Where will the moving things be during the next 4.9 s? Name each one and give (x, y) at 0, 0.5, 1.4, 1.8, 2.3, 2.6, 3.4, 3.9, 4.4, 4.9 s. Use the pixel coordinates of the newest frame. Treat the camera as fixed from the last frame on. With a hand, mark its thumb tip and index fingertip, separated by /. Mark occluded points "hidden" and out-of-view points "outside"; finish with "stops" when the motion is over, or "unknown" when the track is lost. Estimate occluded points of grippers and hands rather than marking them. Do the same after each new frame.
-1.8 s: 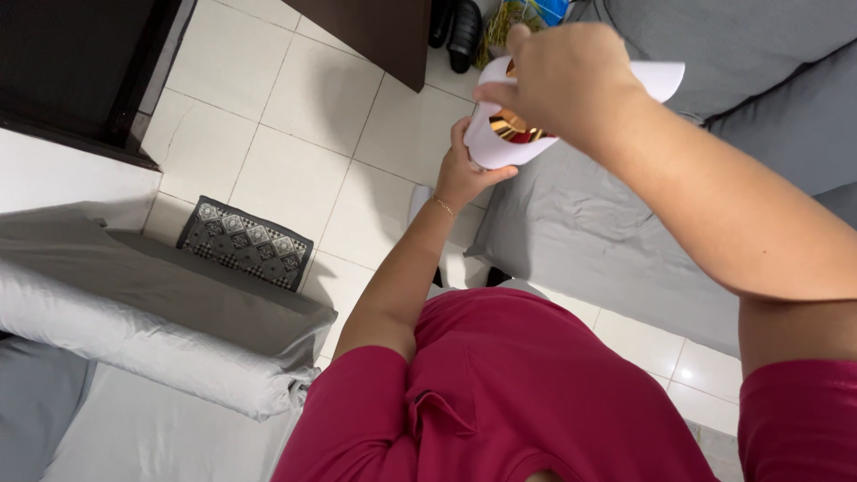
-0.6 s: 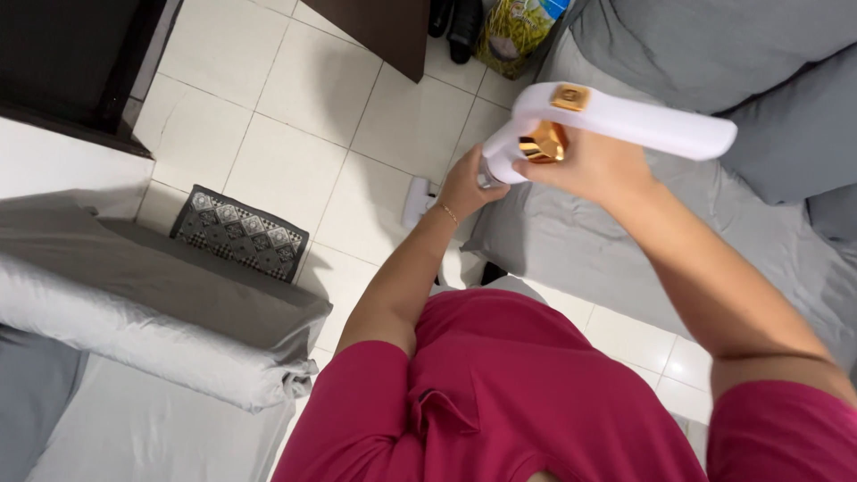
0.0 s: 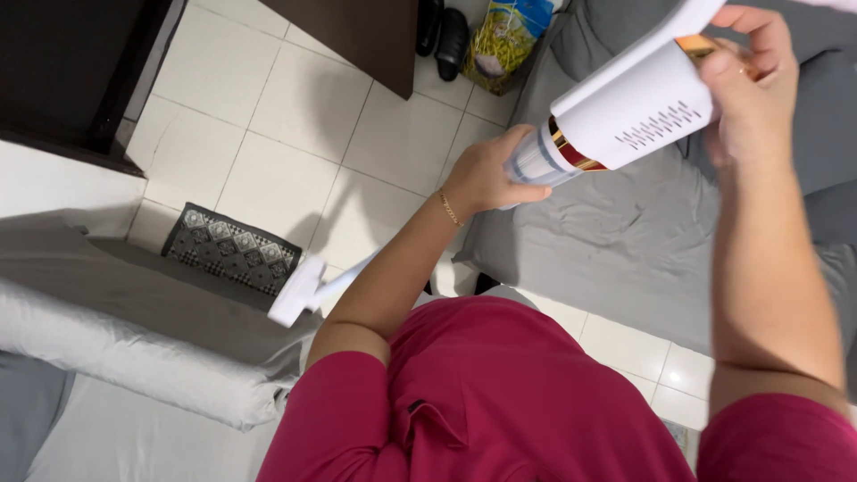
white and gold stick vacuum cleaner: (573, 145) (572, 139) (594, 158) (617, 134) (601, 138) (613, 151) (584, 167) (578, 184) (565, 195) (574, 220)
left hand: (545, 194)/(538, 129) (542, 193)/(543, 135) (568, 212)/(561, 153) (582, 188)/(587, 149) (563, 183)/(572, 170) (582, 203)/(586, 160) (562, 213)/(549, 149) (551, 218)/(542, 161) (533, 225)/(531, 174) (538, 255)/(544, 205)
right hand: (711, 57)/(722, 27) (711, 51)/(695, 11) (742, 70)/(754, 40) (687, 92)/(696, 56) (711, 105)/(668, 36) (729, 115)/(681, 45) (703, 120)/(755, 63) (680, 128)/(693, 117) (663, 161)/(676, 147) (672, 211)/(685, 187)

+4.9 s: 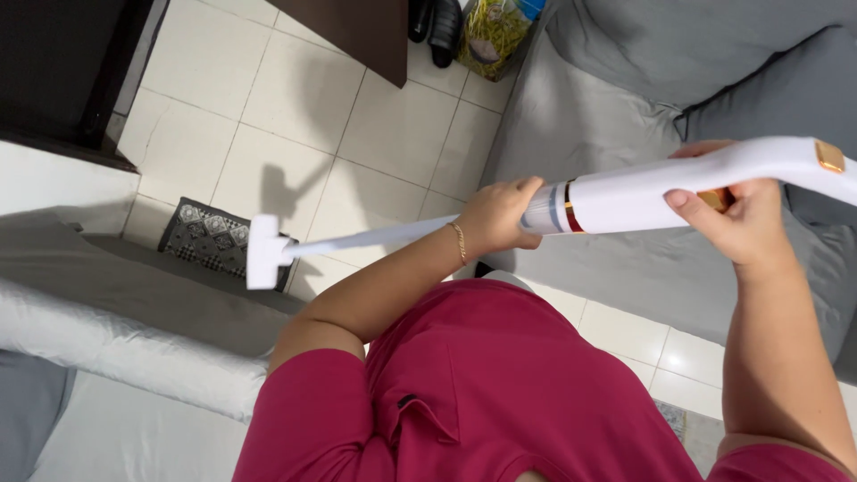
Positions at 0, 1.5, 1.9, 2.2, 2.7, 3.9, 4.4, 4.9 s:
white and gold stick vacuum cleaner: (572, 206) (571, 210) (514, 202) (493, 205) (467, 215) (477, 241) (489, 276) (498, 289)
left hand: (536, 243)/(541, 192) (525, 240)/(533, 194) (495, 234)/(509, 187) (485, 233)/(498, 188) (458, 235)/(475, 200) (458, 234)/(483, 242) (465, 256)/(494, 250) (480, 266)/(505, 263)
right hand: (671, 195)/(685, 170) (668, 195)/(684, 178) (672, 233)/(659, 188) (782, 169)/(674, 208) (554, 232)/(548, 268) (568, 269)/(548, 299) (573, 315)/(553, 344) (586, 336)/(574, 362)

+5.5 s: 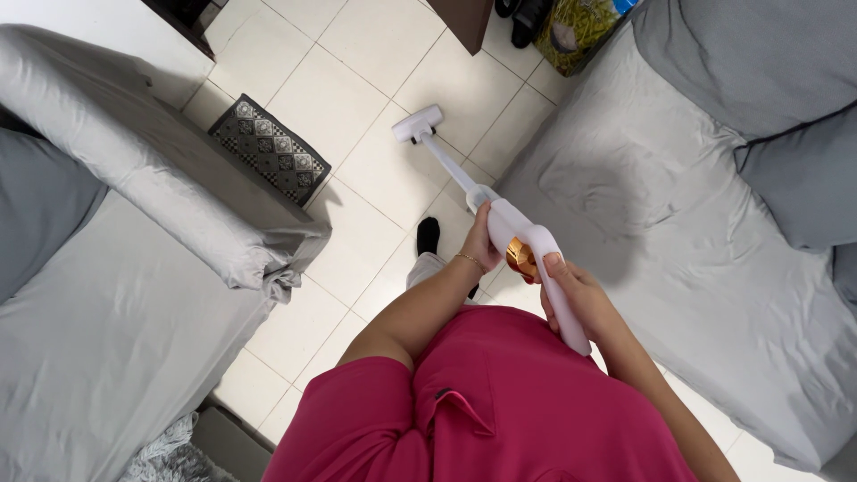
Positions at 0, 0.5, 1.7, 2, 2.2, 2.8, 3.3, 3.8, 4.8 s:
white and gold stick vacuum cleaner: (495, 212) (497, 211) (490, 202) (490, 195) (490, 190) (494, 183) (497, 182) (498, 184) (519, 172)
left hand: (484, 200)/(509, 206) (485, 199)/(507, 206) (481, 192)/(502, 199) (483, 186)/(505, 194) (474, 175)/(505, 189) (489, 167)/(513, 187) (494, 168)/(512, 183) (493, 167)/(513, 184) (517, 155)/(535, 175)
right hand: (555, 252)/(539, 282) (561, 254)/(537, 282) (541, 273)/(542, 261) (537, 264)/(538, 253) (539, 258)/(545, 250) (544, 250)/(550, 242) (548, 251)/(553, 247) (555, 257)/(557, 242) (548, 234)/(555, 233)

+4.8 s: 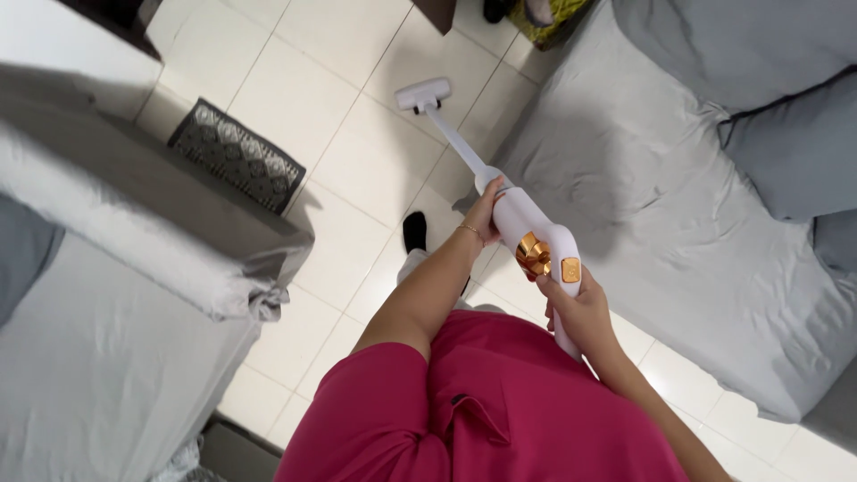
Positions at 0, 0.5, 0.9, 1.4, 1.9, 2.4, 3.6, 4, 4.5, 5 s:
white and gold stick vacuum cleaner: (505, 199) (512, 155) (515, 133) (511, 173) (511, 228) (491, 264) (436, 353) (430, 374) (404, 394) (394, 401)
left hand: (500, 174)/(521, 192) (512, 136)/(526, 159) (516, 121)/(529, 146) (508, 154)/(523, 174) (504, 199)/(521, 215) (484, 233)/(502, 246) (431, 314)/(456, 321) (425, 332)/(452, 336) (397, 351)/(424, 349) (387, 357)/(415, 355)
right hand: (540, 279)/(547, 270) (532, 226)/(539, 223) (529, 197)/(535, 201) (536, 243)/(540, 240) (547, 308)/(549, 300) (535, 349)/(538, 332) (465, 455)/(472, 447) outside/(471, 464) outside outside

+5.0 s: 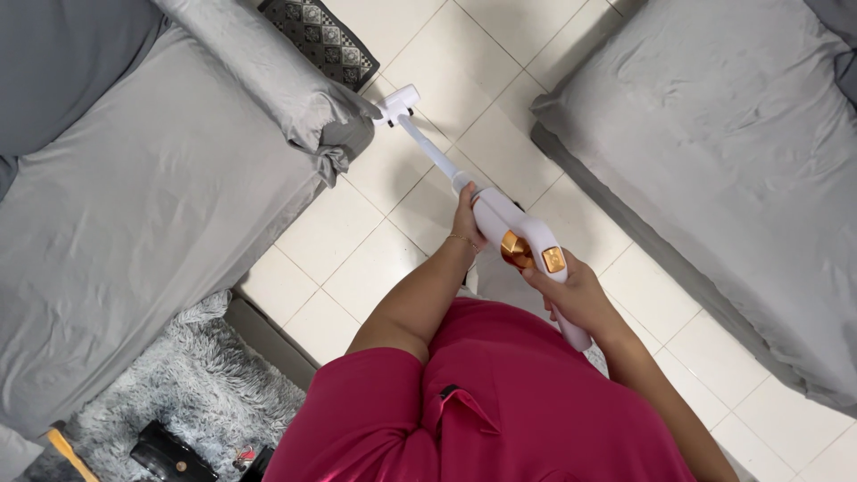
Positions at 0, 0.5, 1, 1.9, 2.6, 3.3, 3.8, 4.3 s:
white and gold stick vacuum cleaner: (483, 199) (496, 224) (542, 286) (599, 347) (598, 351) (629, 393) (626, 396) (571, 379)
left hand: (469, 181)/(496, 190) (479, 199)/(503, 207) (521, 252)/(545, 261) (586, 308)/(599, 321) (583, 311)/(597, 326) (614, 350)/(623, 366) (610, 354)/(622, 370) (558, 339)/(574, 350)
right hand: (526, 271)/(533, 261) (537, 299)/(546, 286) (587, 379)/(591, 364) (636, 458)/(637, 443) (630, 463)/(632, 450) outside outside outside

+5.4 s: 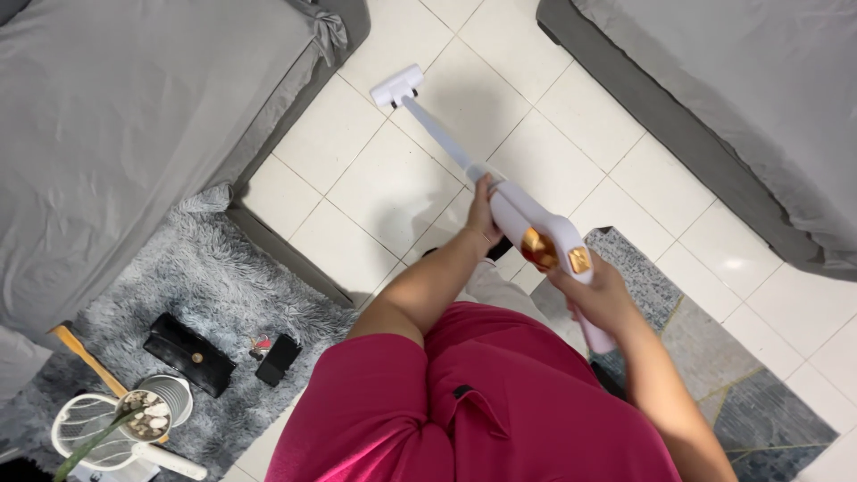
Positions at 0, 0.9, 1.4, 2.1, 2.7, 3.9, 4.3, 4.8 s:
white and gold stick vacuum cleaner: (499, 194) (444, 199) (482, 258) (420, 244) (505, 357) (361, 323) (332, 316) (348, 351)
left hand: (486, 173)/(514, 184) (434, 175)/(459, 187) (472, 233)/(501, 243) (408, 214)/(438, 218) (489, 317)/(519, 325) (350, 291)/(381, 287) (319, 287)/(348, 284) (335, 321)/(364, 312)
right hand: (551, 275)/(557, 264) (479, 281)/(489, 262) (543, 359)/(548, 345) (454, 332)/(460, 312) (556, 475)/(562, 454) (402, 413)/(406, 386) (369, 403)/(373, 370) (390, 441)/(395, 411)

